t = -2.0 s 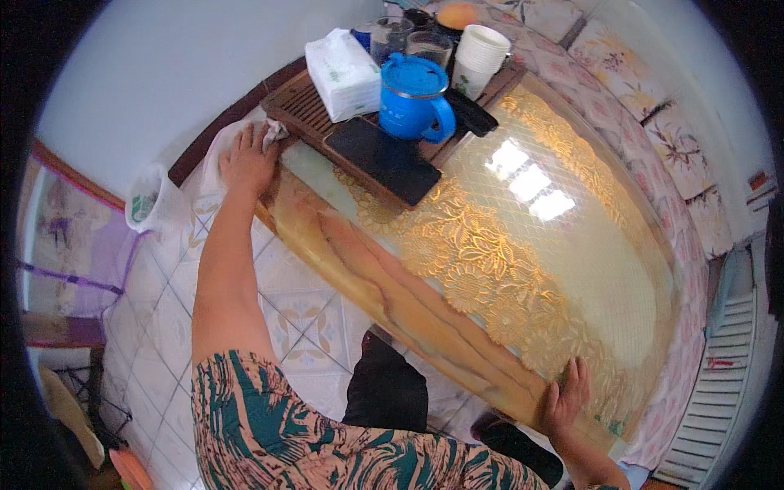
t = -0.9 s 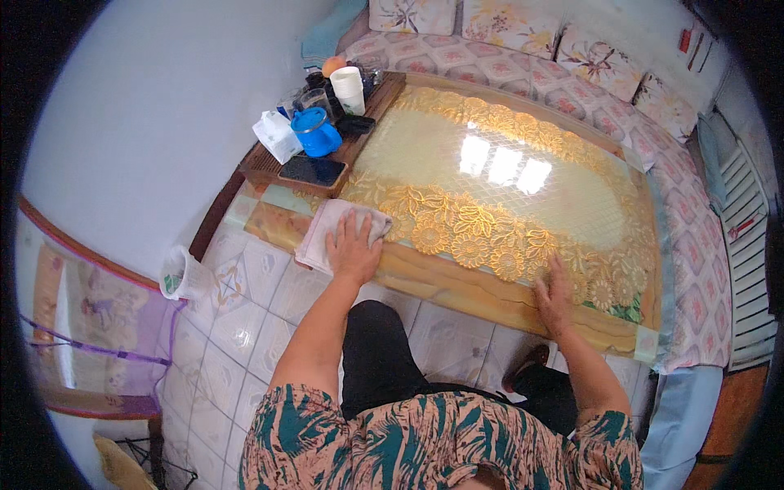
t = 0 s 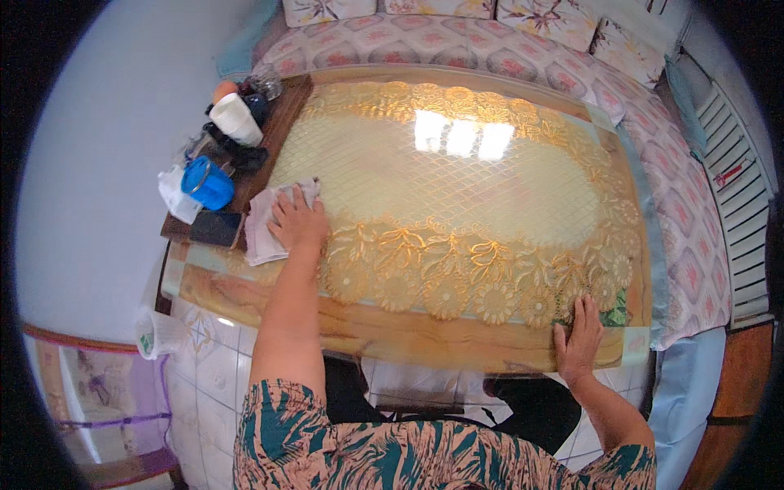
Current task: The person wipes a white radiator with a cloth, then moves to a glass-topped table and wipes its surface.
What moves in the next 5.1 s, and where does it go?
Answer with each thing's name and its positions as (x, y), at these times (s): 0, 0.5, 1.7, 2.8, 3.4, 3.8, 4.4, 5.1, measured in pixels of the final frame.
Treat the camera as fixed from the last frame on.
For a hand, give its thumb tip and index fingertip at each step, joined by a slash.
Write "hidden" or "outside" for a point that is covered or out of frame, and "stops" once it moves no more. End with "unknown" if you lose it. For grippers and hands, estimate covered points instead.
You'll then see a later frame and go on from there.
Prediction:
pale pink folded cloth: (281, 220) (341, 155) (305, 262) (276, 246) (371, 279) (325, 300) (478, 295) (468, 290)
left hand: (319, 201)/(296, 186) (383, 152)/(371, 133) (349, 263)/(329, 231) (317, 225)/(290, 211) (415, 301)/(402, 263) (371, 304)/(343, 272) (445, 282)/(420, 245) (385, 287)/(368, 264)
right hand: (561, 329)/(582, 301) (559, 342)/(582, 306) (559, 324)/(580, 296) (560, 326)/(582, 298) (562, 324)/(583, 296) (557, 321)/(579, 296) (556, 322)/(578, 297) (481, 287)/(507, 251)

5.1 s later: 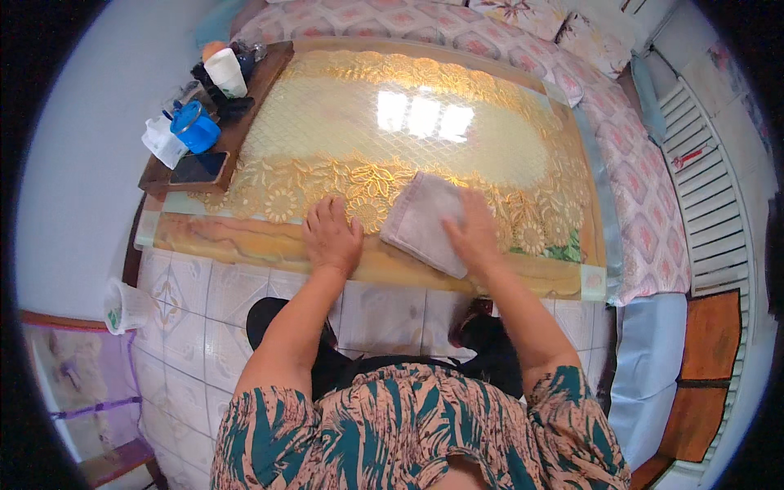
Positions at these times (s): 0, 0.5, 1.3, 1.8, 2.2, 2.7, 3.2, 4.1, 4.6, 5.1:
pale pink folded cloth: (430, 223) (436, 218) (534, 238) (512, 253) (499, 232) (436, 169) (566, 257) (448, 124) (589, 186) (521, 245)
left hand: (354, 221)/(339, 198) (354, 226)/(339, 202) (356, 224)/(343, 200) (344, 221)/(332, 199) (347, 223)/(336, 201) (347, 229)/(335, 204) (349, 226)/(338, 202) (335, 235)/(324, 211) (334, 232)/(324, 208) (337, 228)/(326, 204)
right hand: (442, 220)/(465, 191) (394, 240)/(420, 193) (508, 256)/(523, 226) (490, 279)/(497, 243) (465, 253)/(484, 218) (413, 191)/(417, 160) (539, 270)/(558, 243) (423, 143)/(427, 117) (569, 188)/(581, 171) (496, 270)/(505, 232)

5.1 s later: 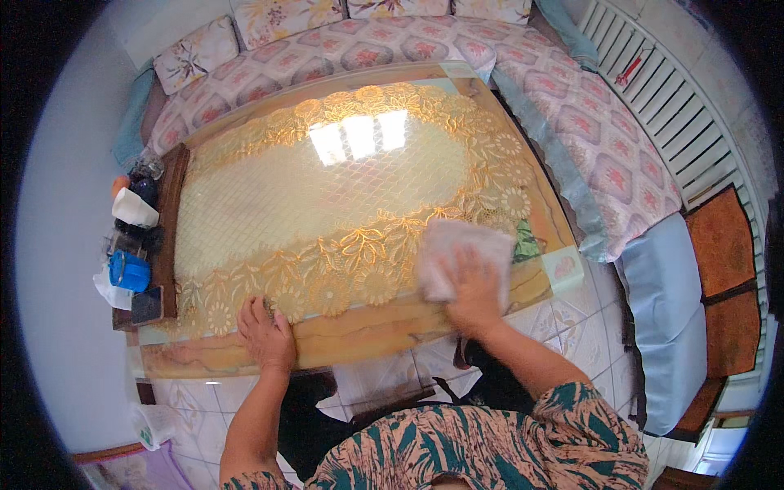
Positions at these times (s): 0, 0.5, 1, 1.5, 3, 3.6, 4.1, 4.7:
pale pink folded cloth: (466, 262) (379, 216) (550, 241) (502, 272) (426, 285) (569, 222) (407, 262) (549, 251)
right hand: (449, 297)/(441, 257) (361, 253)/(355, 213) (525, 261)/(535, 227) (492, 297)/(489, 266) (417, 324)/(400, 284) (544, 227)/(556, 204) (388, 293)/(380, 254) (526, 268)/(536, 235)

